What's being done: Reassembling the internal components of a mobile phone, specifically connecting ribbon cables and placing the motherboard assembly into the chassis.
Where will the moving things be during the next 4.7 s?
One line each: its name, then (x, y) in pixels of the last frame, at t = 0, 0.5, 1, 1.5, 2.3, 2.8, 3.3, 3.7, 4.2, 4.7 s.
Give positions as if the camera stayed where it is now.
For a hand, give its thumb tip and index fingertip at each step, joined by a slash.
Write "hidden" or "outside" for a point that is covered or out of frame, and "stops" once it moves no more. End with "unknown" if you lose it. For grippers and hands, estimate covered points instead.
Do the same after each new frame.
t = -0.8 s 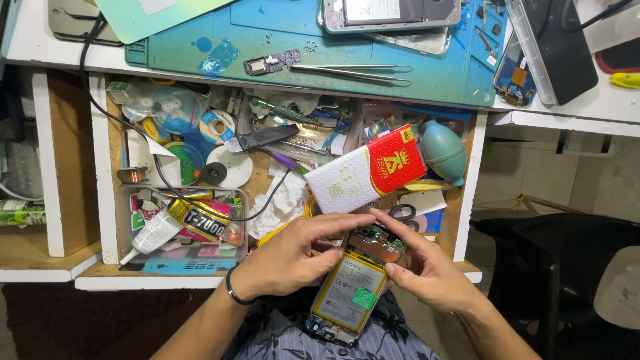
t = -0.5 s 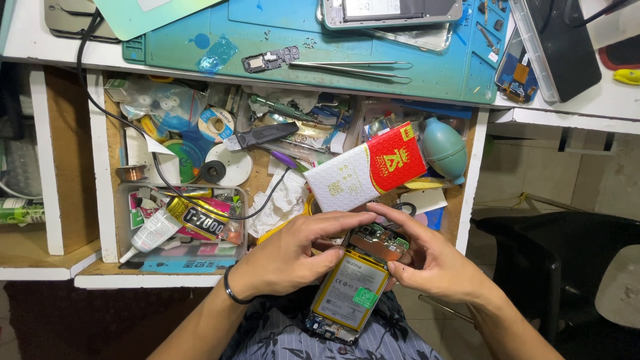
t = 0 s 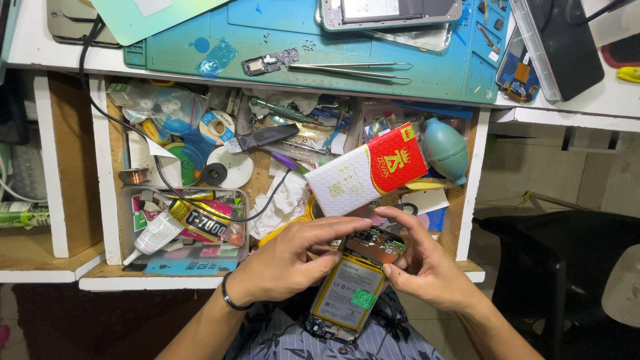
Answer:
opened phone chassis with yellow-edged battery and motherboard: (354, 284) (353, 285) (352, 285) (353, 284) (352, 285) (351, 284) (354, 281) (377, 254) (469, 102) outside
metal tweezers: (351, 70) (351, 70) (351, 70) (351, 70) (351, 70) (351, 70) (351, 70) (360, 68) (351, 24) outside
left hand: (331, 259)/(373, 223) (332, 259)/(370, 224) (332, 261)/(368, 223) (332, 261)/(369, 224) (334, 257)/(362, 229) (333, 257)/(361, 228) (321, 245)/(330, 184) (339, 64)/(352, 45) (333, 31)/(330, 35) outside
right hand: (382, 267)/(376, 213) (383, 270)/(397, 248) (384, 271)/(392, 243) (383, 271)/(392, 242) (383, 272)/(397, 248) (383, 269)/(402, 249) (389, 269)/(407, 251) (412, 260)/(427, 238) (514, 119)/(569, 80) (489, 13)/outside

